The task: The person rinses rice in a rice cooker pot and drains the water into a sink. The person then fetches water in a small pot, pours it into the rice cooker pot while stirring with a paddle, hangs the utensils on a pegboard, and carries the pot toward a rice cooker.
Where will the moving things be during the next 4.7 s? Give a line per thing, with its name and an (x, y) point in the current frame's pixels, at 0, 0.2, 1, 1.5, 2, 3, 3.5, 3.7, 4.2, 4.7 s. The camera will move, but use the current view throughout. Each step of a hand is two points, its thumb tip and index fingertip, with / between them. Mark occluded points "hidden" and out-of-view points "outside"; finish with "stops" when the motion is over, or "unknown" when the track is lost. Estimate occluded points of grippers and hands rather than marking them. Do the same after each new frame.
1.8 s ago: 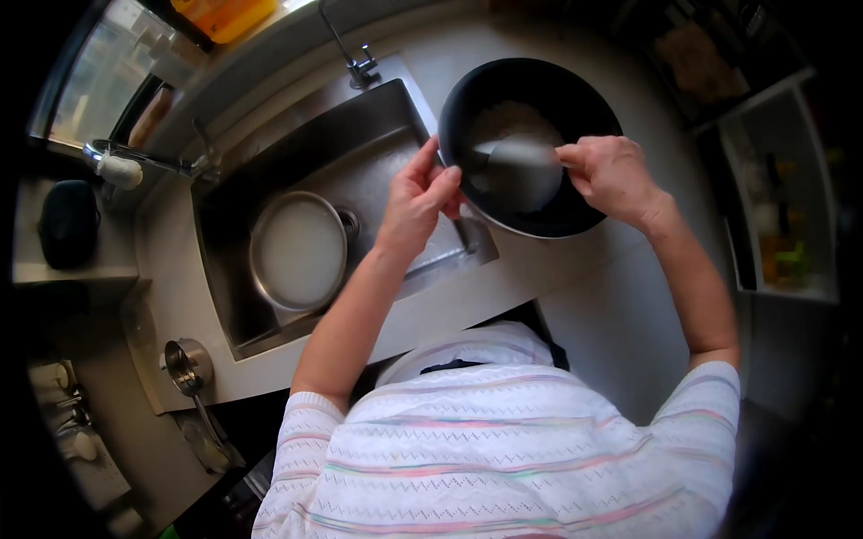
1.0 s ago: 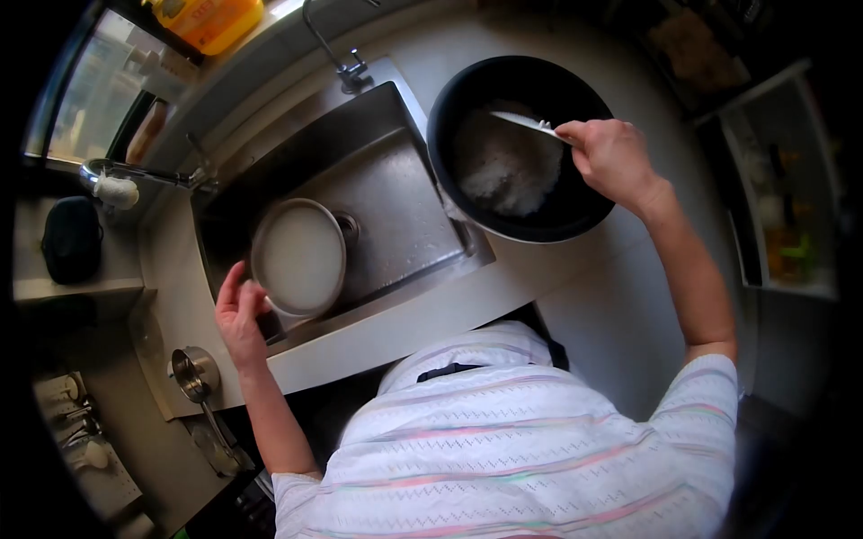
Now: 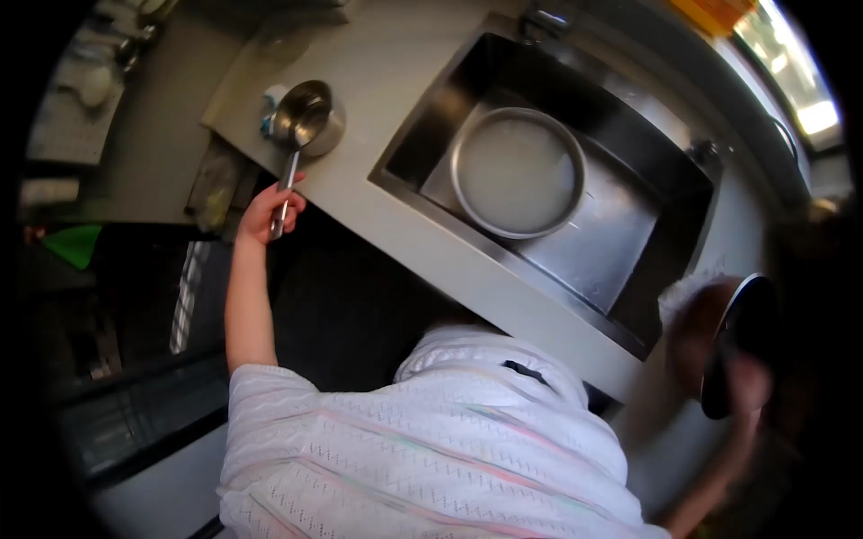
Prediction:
white plastic rice paddle: (736, 350) (738, 351) (748, 369) (746, 373) (755, 371) (745, 362) (735, 348) (727, 375) (759, 341) (735, 337)
small steel saucepan with long handle: (307, 121) (387, 113) (799, 301) (804, 315) (808, 295) (804, 319) (815, 320) (814, 309) (779, 251) (776, 250)
left hand: (285, 187)/(301, 178) (302, 182)/(316, 166) (716, 316)/(717, 282) (771, 346)/(772, 319) (776, 330)/(776, 300) (757, 325)/(762, 298) (767, 315)/(767, 282) (762, 297)/(758, 267) (728, 244)/(727, 236) (738, 244)/(739, 245)
right hand: (733, 365)/(733, 355) (744, 381)/(744, 370) (756, 396)/(755, 384) (755, 395)/(752, 384) (756, 398)/(758, 386) (747, 390)/(742, 380) (738, 376)/(737, 358) (737, 401)/(735, 384) (759, 371)/(757, 359) (737, 373)/(739, 363)

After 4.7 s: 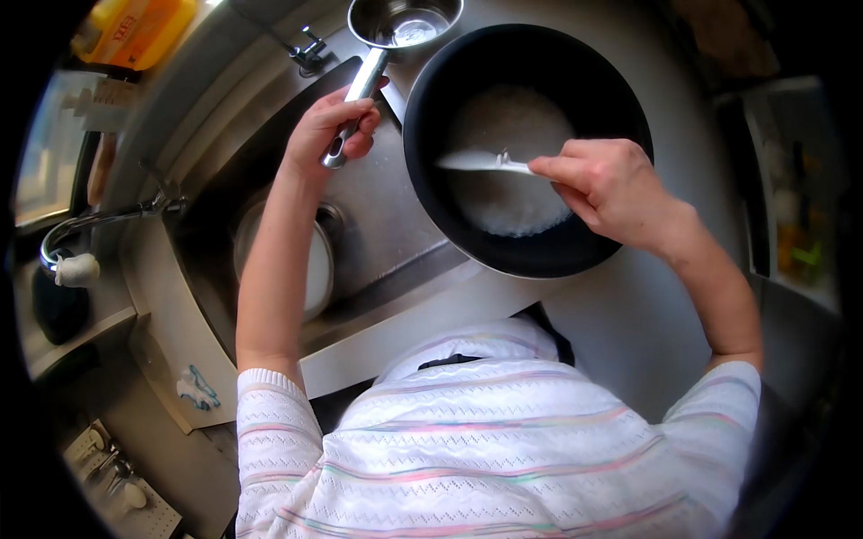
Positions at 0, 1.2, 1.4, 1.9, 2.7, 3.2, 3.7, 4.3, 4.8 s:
black rice cooker inner pot: (529, 150) (524, 151) (522, 153) (527, 145) (535, 131) stops
white plastic rice paddle: (496, 163) (590, 126) (570, 209) (592, 156) (553, 114) (573, 100) (544, 132) (553, 143) (558, 147)
small steel saucepan with long handle: (403, 19) (416, 43) (416, 43) (416, 43) (420, 30) (422, 23) (366, 42) (394, 53) (402, 42)
left hand: (367, 99)/(383, 87) (439, 159)/(422, 117) (433, 61)/(418, 25) (435, 80)/(439, 51) (470, 5)/outside (388, 99)/(402, 90) (324, 163)/(341, 127) (299, 265)/(300, 168) (317, 233)/(319, 141)
right hand: (567, 177)/(551, 168) (642, 161)/(630, 151) (627, 242)/(612, 225) (652, 196)/(641, 177) (612, 140)/(587, 120) (616, 136)/(598, 114) (594, 159)/(573, 138) (624, 160)/(590, 145) (621, 157)/(590, 145)

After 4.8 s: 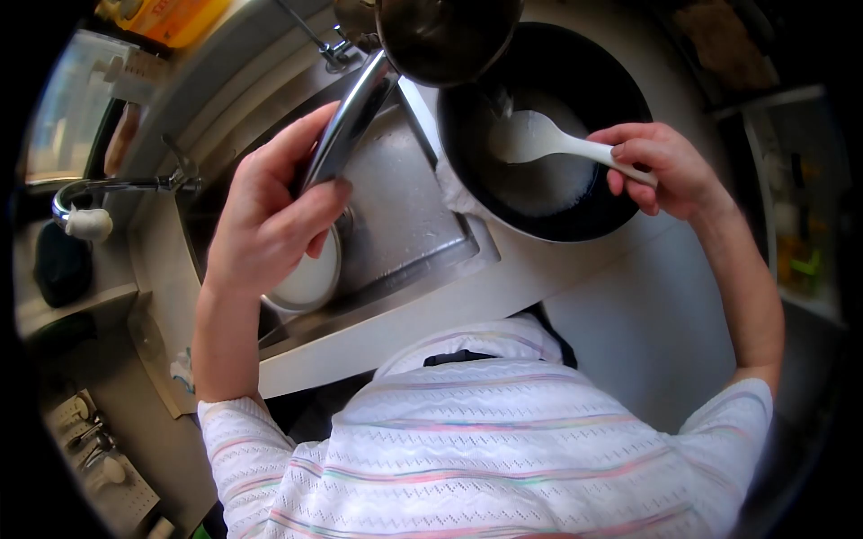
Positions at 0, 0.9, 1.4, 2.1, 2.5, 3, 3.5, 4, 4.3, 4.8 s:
black rice cooker inner pot: (545, 132) (545, 132) (545, 132) (545, 132) (545, 132) (545, 132) (545, 132) (545, 132) (546, 133) (531, 150)
white plastic rice paddle: (564, 143) (530, 163) (580, 121) (564, 168) (580, 118) (515, 161) (575, 117) (607, 138) (611, 155) (630, 157)
small steel saucepan with long handle: (438, 30) (383, 42) (432, 51) (422, 44) (328, 72) (363, 80) (429, 37) (437, 37) stops
left hand: (345, 186)/(356, 109) (299, 223)/(321, 149) (328, 228)/(336, 142) (314, 227)/(323, 139) (260, 254)/(289, 182) (321, 196)/(343, 162) (389, 113)/(407, 100) (440, 142)/(425, 130) (489, 167)/(483, 172) (461, 204)/(467, 194)
right hand: (621, 152)/(593, 144) (581, 171)/(563, 164) (634, 131)/(617, 127) (616, 174)/(599, 174) (624, 128)/(610, 126) (571, 182)/(557, 167) (619, 129)/(607, 124) (652, 165)/(637, 156) (667, 186)/(647, 167) (691, 199)/(672, 180)

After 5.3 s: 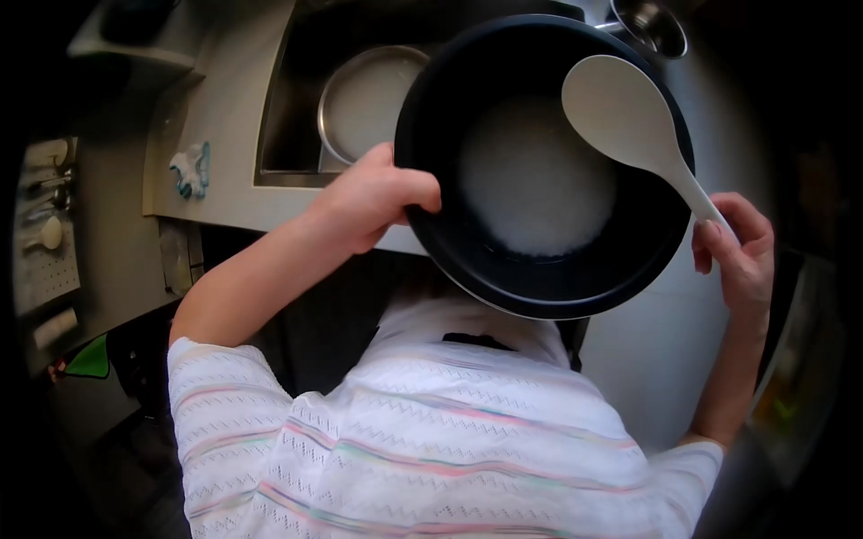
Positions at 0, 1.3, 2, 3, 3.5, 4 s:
black rice cooker inner pot: (545, 166) (173, 288) (138, 195) (144, 181) stops
white plastic rice paddle: (657, 151) (183, 162) (173, 100) (86, 130) (44, 248) (39, 268)
left hand: (437, 197)/(451, 177) (178, 334)/(178, 327) (130, 225)/(129, 225) (132, 189)/(138, 186) stops
right hand: (704, 227)/(698, 207) (155, 215)/(160, 210) (144, 135)/(149, 134) (81, 189)/(73, 168) unknown

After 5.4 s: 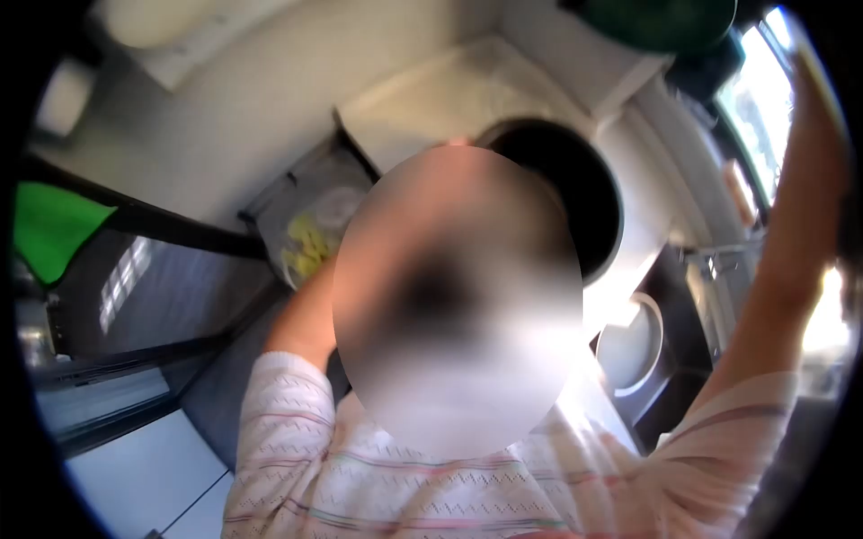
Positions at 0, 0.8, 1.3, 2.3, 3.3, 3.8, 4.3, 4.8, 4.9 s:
black rice cooker inner pot: (556, 195) (528, 206) (528, 206) (524, 203) (534, 202) stops
long steel ladle: hidden (531, 170) (515, 185) (644, 242) (691, 330) outside hidden outside outside
left hand: (494, 162)/(480, 160) (482, 151)/(478, 143) (487, 150)/(483, 149) (485, 146)/(479, 143) (484, 154)/(477, 151) (486, 156)/(476, 149) (484, 158)/(476, 147) (485, 146)/(471, 141) (485, 152)/(466, 150)

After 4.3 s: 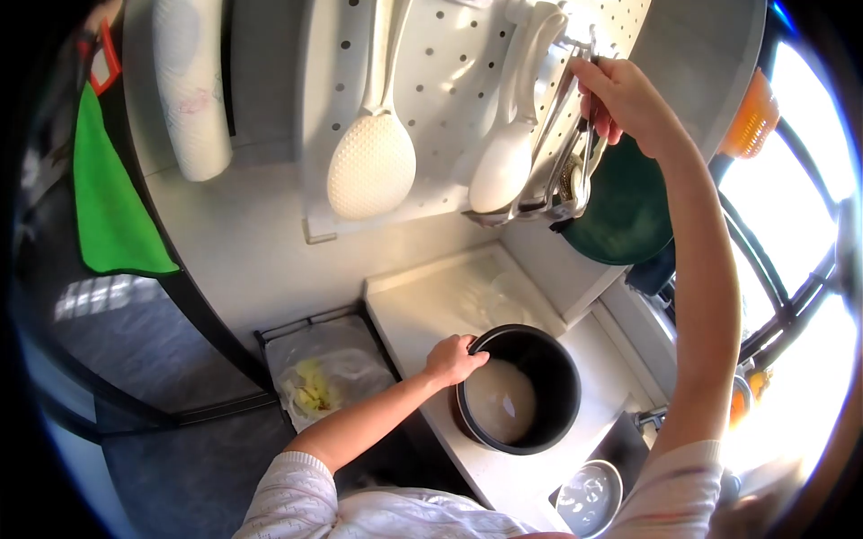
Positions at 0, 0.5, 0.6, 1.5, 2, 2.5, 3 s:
black rice cooker inner pot: (516, 389) (517, 382) (515, 386) (452, 446) (151, 446) (98, 335) (113, 227)
long steel ladle: (584, 168) (556, 168) (552, 183) hidden hidden hidden hidden
left hand: (485, 355)/(478, 347) (488, 347)/(477, 342) (487, 352)/(471, 348) (382, 435)/(384, 419) (107, 432)/(109, 414) (77, 346)/(80, 335) (93, 234)/(97, 227)
right hand: (574, 63)/(578, 97) (568, 91)/(573, 116) (590, 178)/(589, 188) (551, 396)/(542, 384) (197, 416)/(199, 404) (115, 302)/(119, 300) (133, 209)/(137, 211)

